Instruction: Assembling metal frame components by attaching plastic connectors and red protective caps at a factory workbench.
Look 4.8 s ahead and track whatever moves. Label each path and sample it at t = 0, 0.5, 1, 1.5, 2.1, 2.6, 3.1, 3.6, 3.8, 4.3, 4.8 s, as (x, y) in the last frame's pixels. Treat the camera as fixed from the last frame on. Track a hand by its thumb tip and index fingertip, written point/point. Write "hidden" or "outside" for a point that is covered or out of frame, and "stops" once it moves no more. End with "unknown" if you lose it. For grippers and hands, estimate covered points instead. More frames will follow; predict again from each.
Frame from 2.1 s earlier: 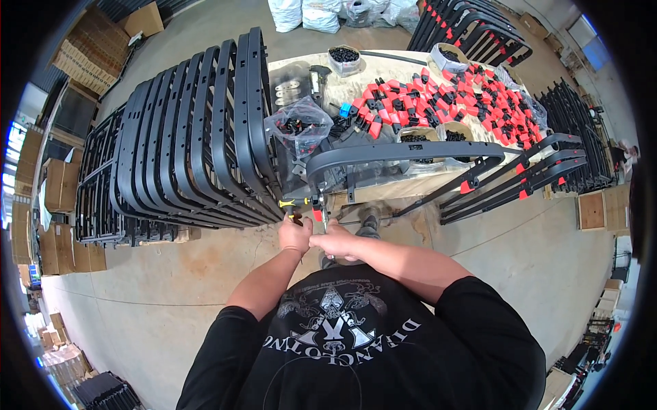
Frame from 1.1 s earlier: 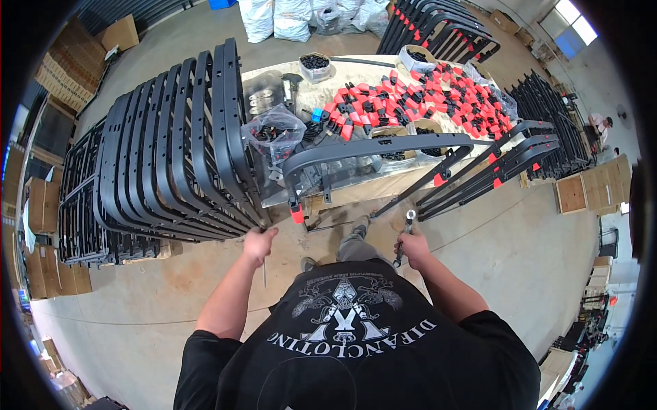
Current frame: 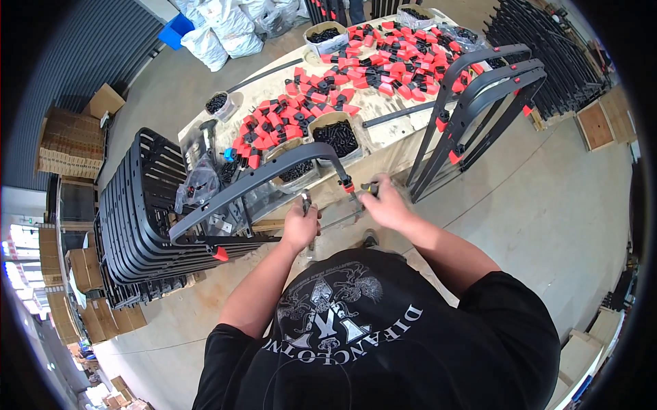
silver ratchet wrench: (309, 218) (338, 212) (349, 205) (334, 185) (349, 204) (352, 210) (352, 204) stops
yellow and black T-handle hex key: (371, 190) (363, 173) (367, 171) (369, 171) (367, 166) stops
left hand: (316, 206)/(314, 202) (345, 197)/(342, 192) (350, 197)/(352, 193) (344, 184)/(350, 192) (355, 202)/(346, 201) (351, 194)/(348, 200) (355, 197)/(351, 199) (356, 204)/(346, 203) (352, 189)/(350, 198) (351, 201)/(340, 203) (354, 196)/(348, 201)
right hand: (364, 189)/(368, 185) (368, 164)/(365, 168) (370, 164)/(368, 170) (368, 162)/(371, 167) (363, 161)/(370, 170) (354, 168)/(370, 168) stops

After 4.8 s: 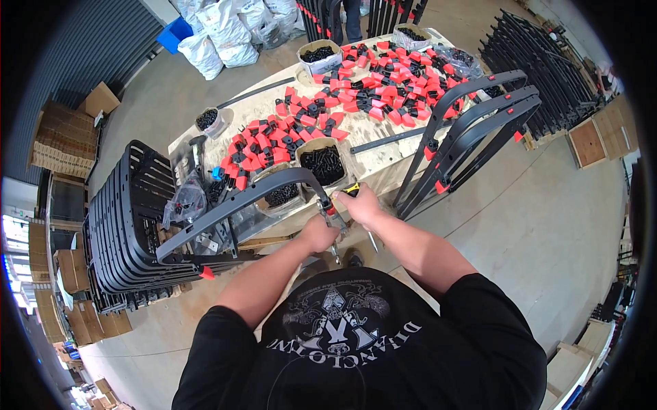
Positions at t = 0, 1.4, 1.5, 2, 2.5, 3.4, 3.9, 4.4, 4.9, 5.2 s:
black curved metal frame with red end connectors: (237, 201) (237, 201) (237, 201) (237, 201) (237, 201) (244, 207) (242, 212) (238, 216) (239, 216) (242, 213)
silver ratchet wrench: (331, 233) (332, 229) (325, 233) (248, 234) (238, 242) (243, 204) stops
yellow and black T-handle hex key: (351, 191) (348, 190) (349, 191) (363, 185) (311, 250) (245, 197) stops
left hand: (337, 224)/(330, 227) (338, 225)/(328, 225) (331, 227)/(325, 231) (259, 234)/(257, 232) (253, 253)/(252, 249) (215, 263)/(211, 262) (217, 271)/(217, 280) (206, 265)/(208, 271) (212, 269)/(210, 273) (215, 270)/(211, 275)
right hand: (335, 193)/(352, 190) (350, 218)/(362, 205) (351, 212)/(365, 190) (343, 194)/(360, 179) (300, 255)/(301, 249) (328, 204)/(346, 198) (333, 211)/(347, 220) (329, 197)/(333, 210) (324, 203)/(332, 210) (327, 210)/(335, 216)

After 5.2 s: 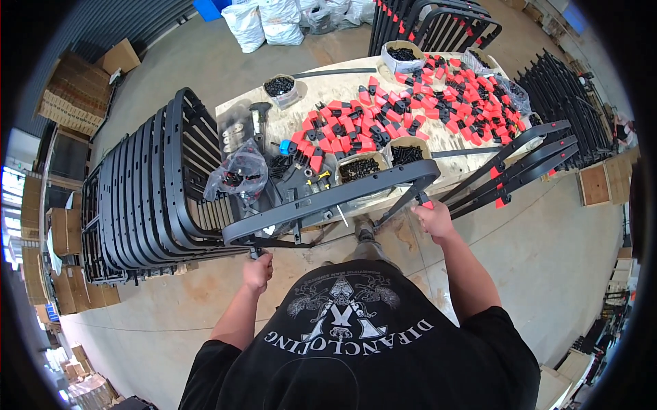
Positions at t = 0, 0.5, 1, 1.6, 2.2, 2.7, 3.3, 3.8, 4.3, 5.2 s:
black curved metal frame with red end connectors: (336, 196) (332, 190) (329, 183) (338, 190) (327, 183) stops
silver ratchet wrench: (312, 182) (312, 182) (312, 182) (307, 212) (299, 253) (345, 248) (313, 257) (311, 267) (304, 271) (302, 267)
yellow and black T-handle hex key: (323, 177) (323, 177) (323, 177) (323, 177) (306, 261) (261, 285) (238, 269) (239, 258) stops
left hand: (271, 254)/(266, 260) (268, 249)/(263, 250) (271, 247)/(253, 239) (274, 248)/(265, 244) (291, 256)/(289, 246) (261, 283)/(256, 283) (231, 263)/(242, 269) (237, 247)/(243, 250) (240, 247)/(249, 247) (240, 247)/(242, 249)
right hand: (415, 208)/(419, 215) (408, 210)/(413, 213) (343, 231)/(352, 230) (322, 199)/(326, 193) (319, 266)/(319, 258) (346, 260)/(346, 248) (315, 267)/(314, 262) (314, 277)/(315, 273) (307, 281)/(309, 276) (300, 277)/(304, 272)

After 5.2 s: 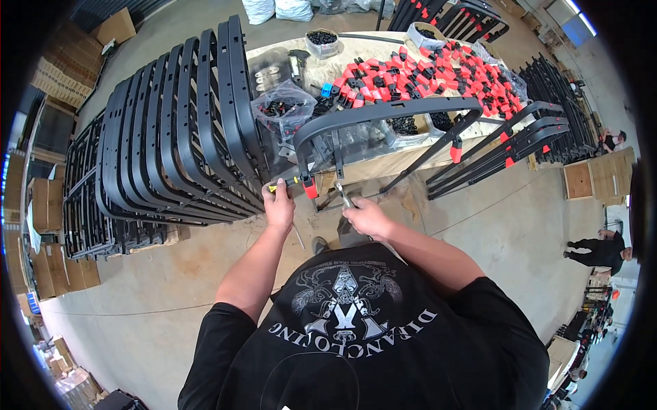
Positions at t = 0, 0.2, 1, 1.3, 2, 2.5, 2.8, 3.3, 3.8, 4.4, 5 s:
silver ratchet wrench: (348, 202) (328, 190) (316, 193) (315, 193) (318, 197) (315, 192) (318, 193) (415, 212) (424, 180) (443, 153) (443, 164)
yellow and black T-handle hex key: (283, 186) (283, 186) (285, 185) (282, 186) (282, 190) (276, 191) (277, 190) (266, 194) (379, 178) (468, 153) (459, 140)
left hand: (278, 181)/(278, 185) (280, 179)/(279, 186) (283, 184)/(278, 188) (281, 185)/(277, 188) (299, 210)/(297, 216) (298, 212)/(289, 212) (294, 196)/(289, 195) (283, 187)/(284, 192) (380, 192)/(378, 197) (449, 158)/(449, 159) (454, 154)/(442, 148)
right hand: (343, 214)/(344, 212) (326, 203)/(329, 199) (322, 209)/(325, 196) (320, 211)/(321, 201) (318, 210)/(322, 191) (317, 214)/(323, 195) (322, 201)/(327, 190) (405, 213)/(406, 212) (422, 184)/(417, 185) (464, 155)/(454, 155) (460, 137)/(455, 141)

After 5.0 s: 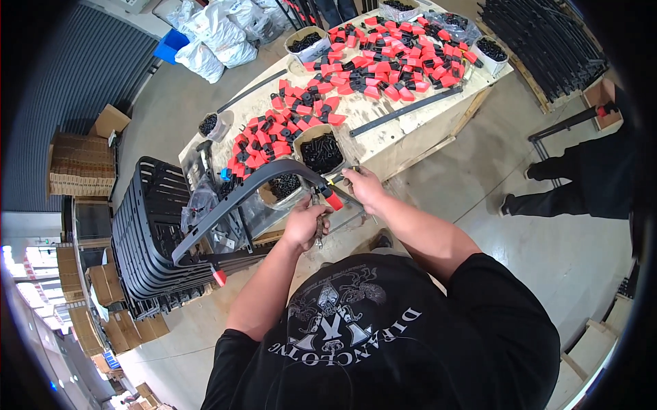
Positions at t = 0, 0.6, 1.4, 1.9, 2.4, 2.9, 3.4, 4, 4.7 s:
black curved metal frame with red end connectors: (239, 194) (239, 194) (239, 194) (239, 194) (239, 194) (239, 194) (239, 194) (239, 194) (256, 197)
silver ratchet wrench: (316, 221) (317, 217) (303, 200) (321, 220) (329, 206) (279, 234) (255, 224) (251, 210) (251, 210)
yellow and black T-handle hex key: (346, 174) (343, 173) (342, 175) (344, 177) (346, 174) (348, 169) (359, 229) (263, 211) (265, 210)
left hand: (323, 207)/(320, 198) (322, 202)/(329, 202) (320, 195)/(320, 199) (334, 210)/(331, 211) (342, 214)/(333, 216) (291, 228)/(290, 232) (262, 229)/(255, 225) (228, 292)/(222, 288) (239, 271)/(227, 258)
right hand: (344, 170)/(344, 176) (343, 168)/(343, 172) (339, 168)/(344, 185) (337, 170)/(346, 189) (337, 167)/(348, 182) (350, 157)/(346, 169) (362, 234)/(365, 228) (284, 233)/(288, 234) (330, 215)/(340, 207)

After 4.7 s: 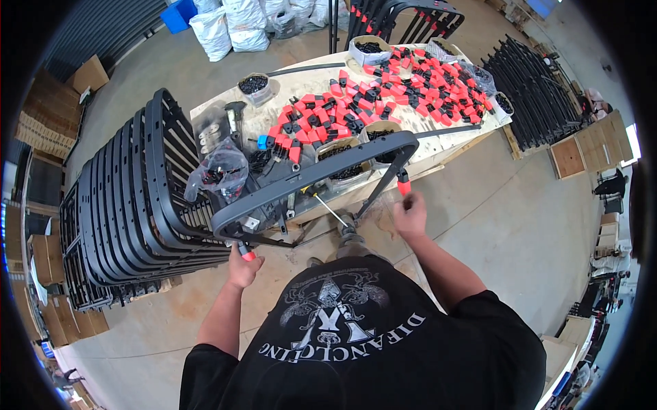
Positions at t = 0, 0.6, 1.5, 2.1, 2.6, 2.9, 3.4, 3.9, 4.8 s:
black curved metal frame with red end connectors: (320, 170) (319, 179) (308, 170) (320, 182) (310, 189) (297, 191) stops
left hand: (263, 258)/(241, 241) (259, 242)/(247, 239) (256, 249)/(240, 237) (263, 244)/(253, 238) (260, 252)/(246, 242) (206, 217)/(204, 207) (229, 188)/(230, 183) (235, 181)/(232, 165) (218, 168)/(209, 166)
right hand: (396, 201)/(403, 196) (391, 192)/(398, 178) (382, 187)/(386, 173) (422, 130)/(427, 121) (302, 121)/(306, 114) (303, 128)/(307, 122) (299, 128)/(302, 126) (297, 136)/(300, 130) (298, 130)/(299, 125)

